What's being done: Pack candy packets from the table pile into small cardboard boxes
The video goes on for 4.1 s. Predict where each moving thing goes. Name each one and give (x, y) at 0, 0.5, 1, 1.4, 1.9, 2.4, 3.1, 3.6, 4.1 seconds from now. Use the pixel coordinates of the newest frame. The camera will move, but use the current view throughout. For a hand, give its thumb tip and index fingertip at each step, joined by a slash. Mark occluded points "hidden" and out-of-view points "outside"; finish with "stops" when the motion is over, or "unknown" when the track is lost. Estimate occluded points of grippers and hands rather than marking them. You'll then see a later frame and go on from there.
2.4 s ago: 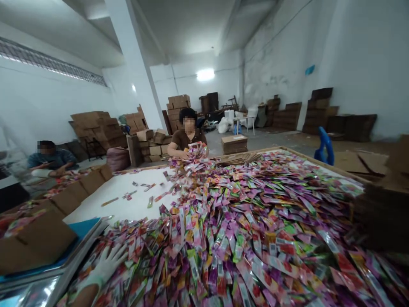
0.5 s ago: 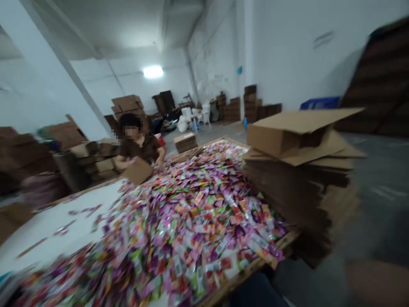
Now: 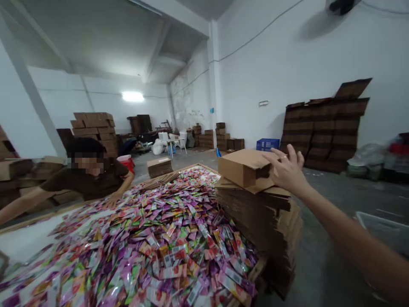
small brown cardboard box: (246, 168) (204, 211) (186, 290) (156, 287) outside outside outside outside outside
right hand: (267, 168)/(261, 157) (230, 213)/(209, 215) unknown

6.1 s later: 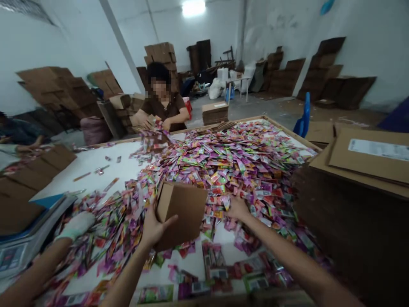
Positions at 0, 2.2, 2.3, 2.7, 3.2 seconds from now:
small brown cardboard box: (180, 215) (152, 219) (155, 217) (149, 207) (134, 242)
handful of colorful candy packets: (225, 203) hidden hidden (191, 168) (185, 196)
left hand: (174, 214)/(156, 197) (132, 229)/(141, 224) (135, 226)/(142, 220) (130, 220)/(137, 214) (114, 252)/(121, 248)

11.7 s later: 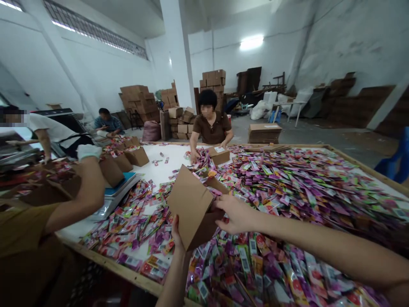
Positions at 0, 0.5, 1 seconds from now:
right hand: (218, 222)/(216, 215) (217, 235)/(208, 225) (206, 264)/(193, 239)

